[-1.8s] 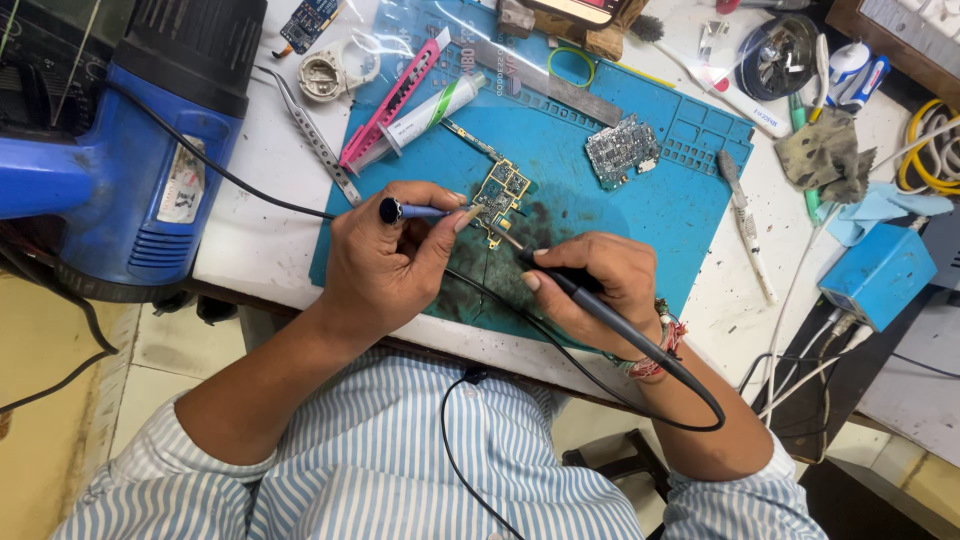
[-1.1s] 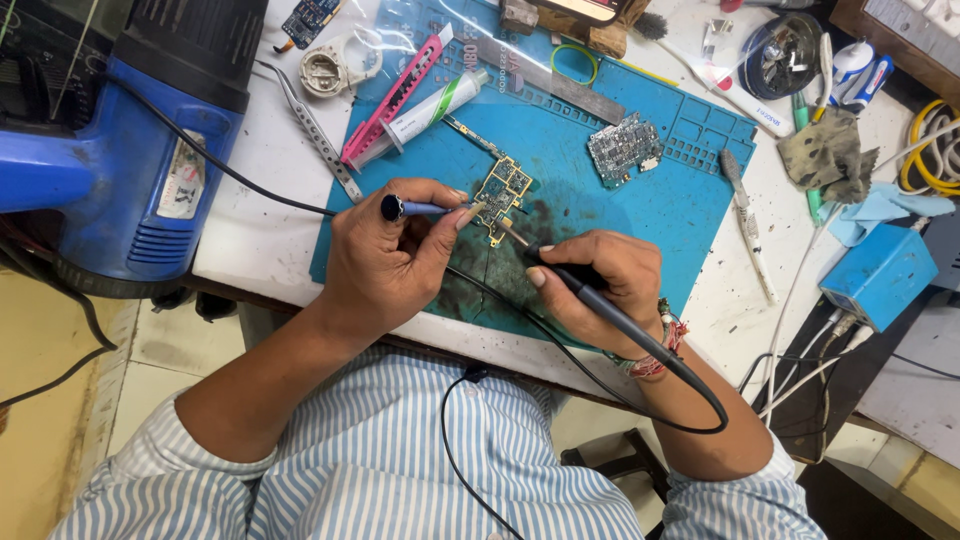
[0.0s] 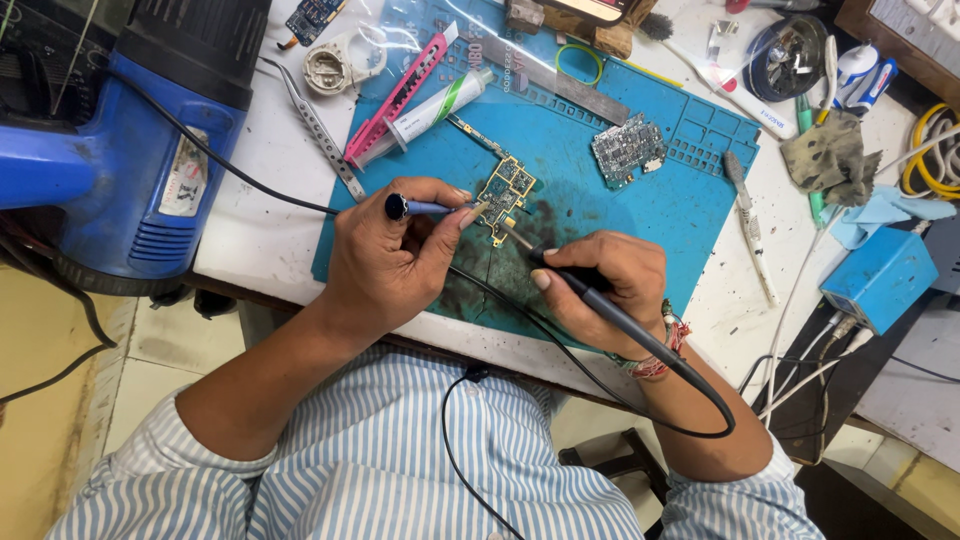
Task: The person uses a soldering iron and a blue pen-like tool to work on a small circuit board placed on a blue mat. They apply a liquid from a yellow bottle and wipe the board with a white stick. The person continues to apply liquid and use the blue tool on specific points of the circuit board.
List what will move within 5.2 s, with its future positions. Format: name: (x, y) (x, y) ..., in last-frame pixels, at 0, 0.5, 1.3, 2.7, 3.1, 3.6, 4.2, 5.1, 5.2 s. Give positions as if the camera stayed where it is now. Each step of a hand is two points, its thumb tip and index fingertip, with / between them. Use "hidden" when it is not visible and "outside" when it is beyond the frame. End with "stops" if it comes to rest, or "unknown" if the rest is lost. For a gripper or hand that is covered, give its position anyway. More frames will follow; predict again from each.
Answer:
black soldering iron: (597, 303) (600, 301) (600, 293) (594, 289) (595, 288) (599, 289) (607, 287) (560, 270) (575, 269)
blue precision screwdriver: (430, 208) (417, 203) (418, 201) (433, 209) (432, 208) (597, 74) (423, 231) (389, 248) (388, 236)
small gold-edged circuit board: (506, 193) (504, 194) (503, 194) (491, 183) (492, 181) (500, 203) (500, 203) (500, 222) (497, 220)
left hand: (467, 212)/(454, 197) (451, 201)/(440, 188) (452, 203)/(439, 193) (466, 215)/(450, 199) (465, 212)/(448, 199) (562, 66)/(548, 31) (447, 216)/(450, 191) (417, 258)/(429, 266) (420, 245)/(437, 248)
right hand: (530, 265)/(547, 249) (536, 263)/(553, 250) (543, 268)/(559, 253) (545, 263)/(560, 252) (547, 262)/(562, 250) (548, 263)/(562, 253) (556, 259)/(568, 243) (502, 260)/(538, 199) (525, 247)/(553, 202)

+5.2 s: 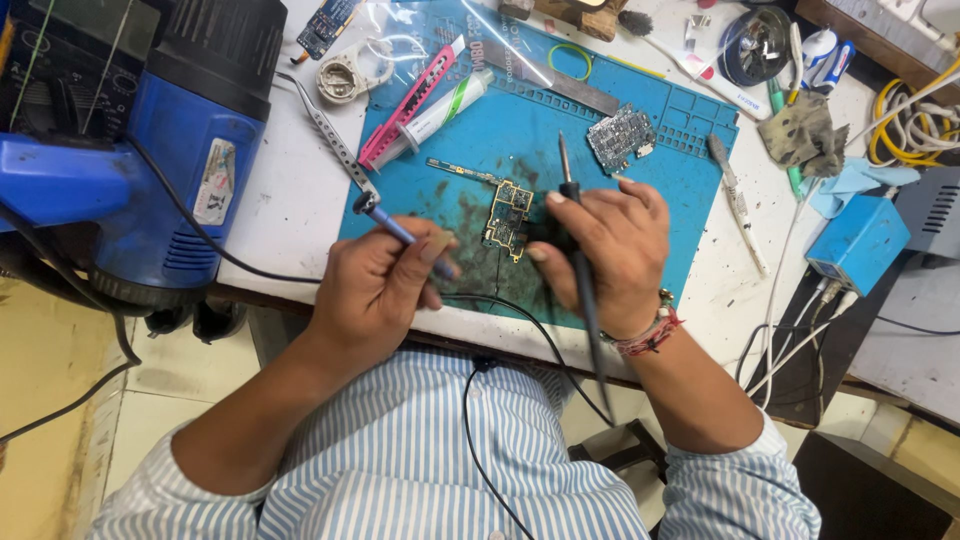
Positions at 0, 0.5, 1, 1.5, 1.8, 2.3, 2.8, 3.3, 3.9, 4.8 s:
black soldering iron: (581, 262) (618, 280) (604, 290) (601, 292) (602, 291) stops
blue precision screwdriver: (405, 237) (422, 220) (448, 230) (450, 231) (450, 231) (447, 227) (443, 228) (446, 228) (444, 235) (451, 235)
left hand: (436, 244)/(450, 248) (467, 231)/(462, 215) (481, 237)/(475, 219) (482, 237)/(476, 222) (483, 238)/(476, 222) (479, 232)/(471, 216) (477, 231)/(468, 212) (477, 230)/(467, 209) (477, 231)/(468, 210) (484, 236)/(475, 214)
right hand: (533, 244)/(557, 200) (573, 255)/(576, 239) (552, 270)/(568, 265) (549, 271)/(565, 264) (551, 271)/(567, 264) (553, 259)/(566, 252) (552, 263)/(565, 255) (555, 258)/(568, 250) (551, 263)/(564, 254) (537, 259)/(553, 245)

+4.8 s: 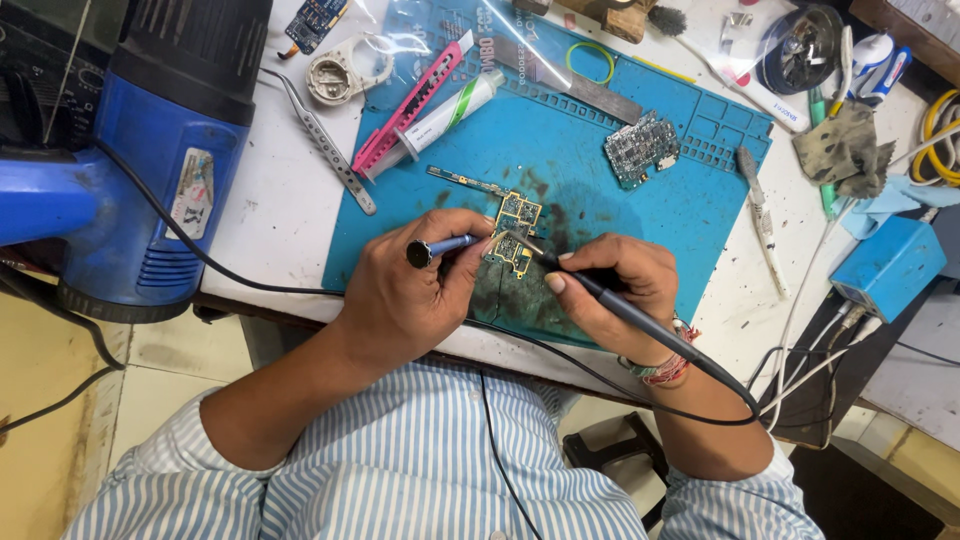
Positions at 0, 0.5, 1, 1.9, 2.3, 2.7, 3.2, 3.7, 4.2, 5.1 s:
right hand: (544, 270)/(561, 256) (553, 257)/(569, 248) (554, 258)/(569, 248) (551, 258)/(566, 251) (547, 259)/(562, 250) (544, 259)/(560, 247) (543, 254)/(562, 242) (540, 257)/(556, 242) (546, 255)/(564, 249) (558, 256)/(574, 250)

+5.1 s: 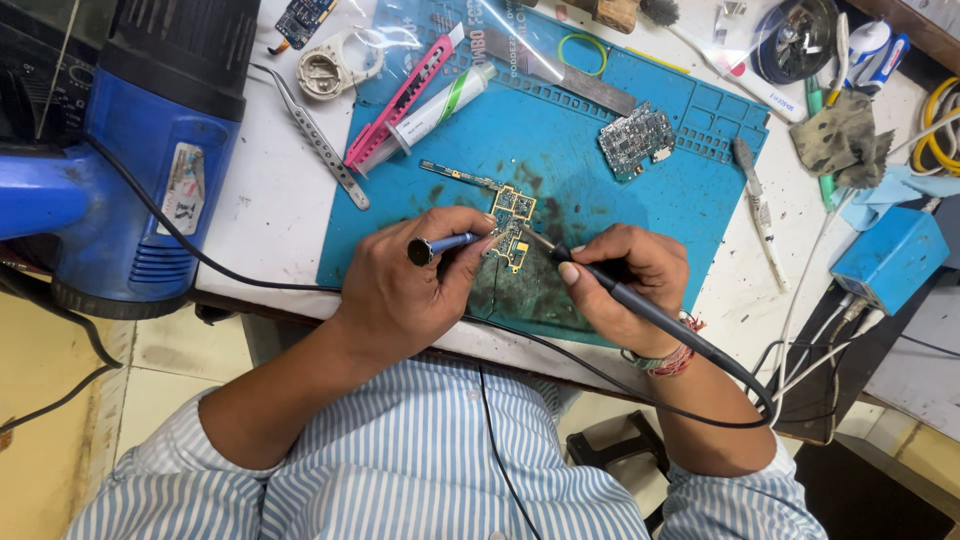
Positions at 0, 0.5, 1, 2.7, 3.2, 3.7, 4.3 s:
blue precision screwdriver: (453, 241) (452, 240) (451, 242) (247, 447) (266, 441) (322, 389) (552, 108)
white toothbrush: (735, 71) (735, 71) (735, 71) (735, 71) (735, 71) (699, 72) (674, 73)
left hand: (487, 244)/(477, 220) (488, 242)/(476, 218) (488, 243)/(476, 220) (334, 394)/(305, 394) (347, 404)/(320, 405) (371, 397)/(366, 360) (510, 144)/(524, 111)

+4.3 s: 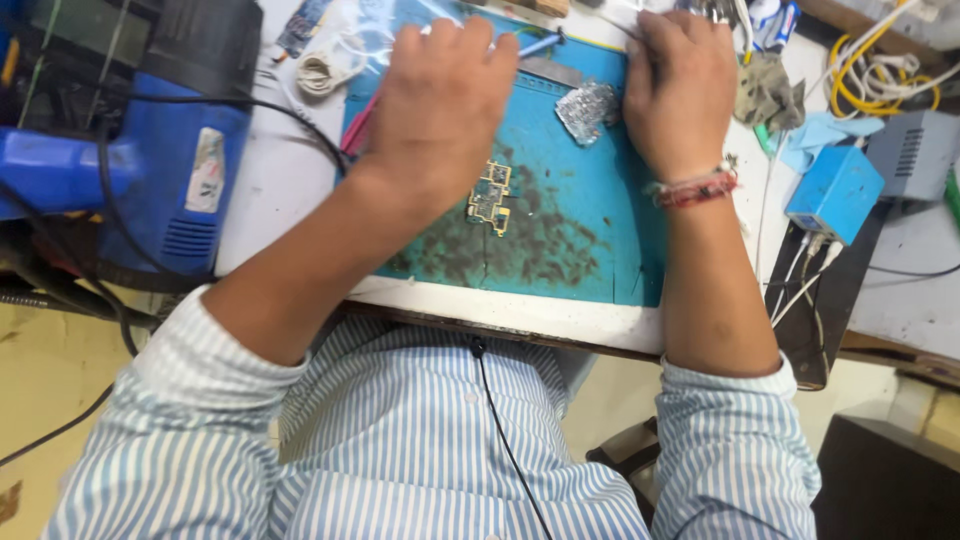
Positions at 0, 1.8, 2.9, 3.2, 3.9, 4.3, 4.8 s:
yellow squeeze bottle: hidden (465, 23) (443, 126) (455, 90) (516, 40) (520, 59) (546, 68)
white toothbrush: (627, 30) (647, 100) (641, 118) (621, 139) (593, 159) (581, 171) (581, 176)
left hand: (493, 101)/(501, 67) (446, 64)/(463, 16) (404, 116)/(422, 102) (415, 111)/(443, 67) (522, 79)/(508, 23) (503, 135)/(481, 25) (547, 103)/(536, 28)
right hand: (645, 53)/(644, 34) (637, 79)/(648, 84) (609, 101)/(619, 98) (590, 127)/(590, 116) (567, 160)/(547, 142) (544, 184)/(527, 167) (538, 188)/(528, 174)

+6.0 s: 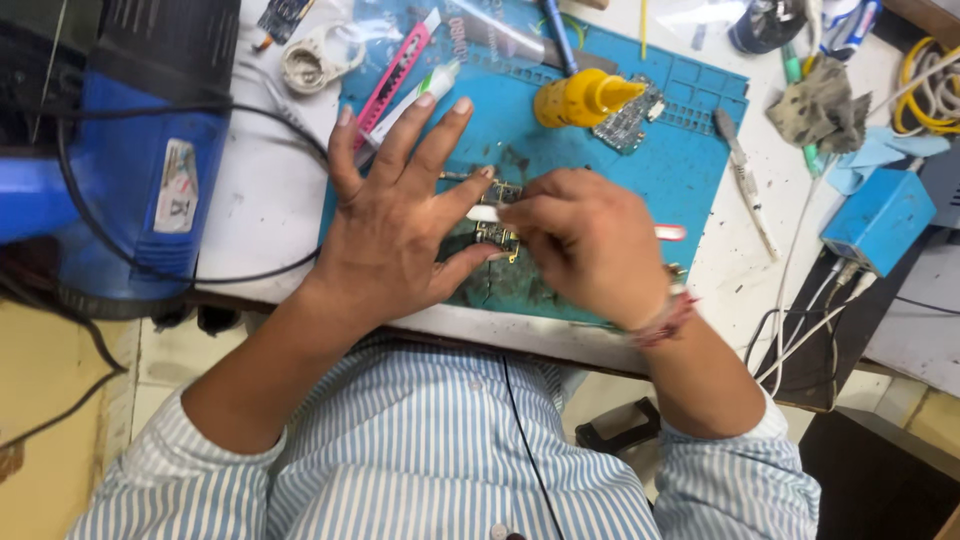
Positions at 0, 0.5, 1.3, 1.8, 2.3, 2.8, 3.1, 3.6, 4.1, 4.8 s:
white toothbrush: (574, 224) (572, 228) (585, 211) (586, 211) (593, 212) (588, 224) (577, 230) (583, 222) (589, 239) (597, 240)
right hand: (543, 235)/(517, 221) (539, 239)/(516, 226) (536, 218)/(521, 200) (533, 220)/(513, 202) (535, 224)/(516, 204) (541, 235)/(517, 218) (534, 248)/(512, 232) (548, 232)/(517, 218) (550, 261)/(521, 245) (545, 256)/(520, 240)

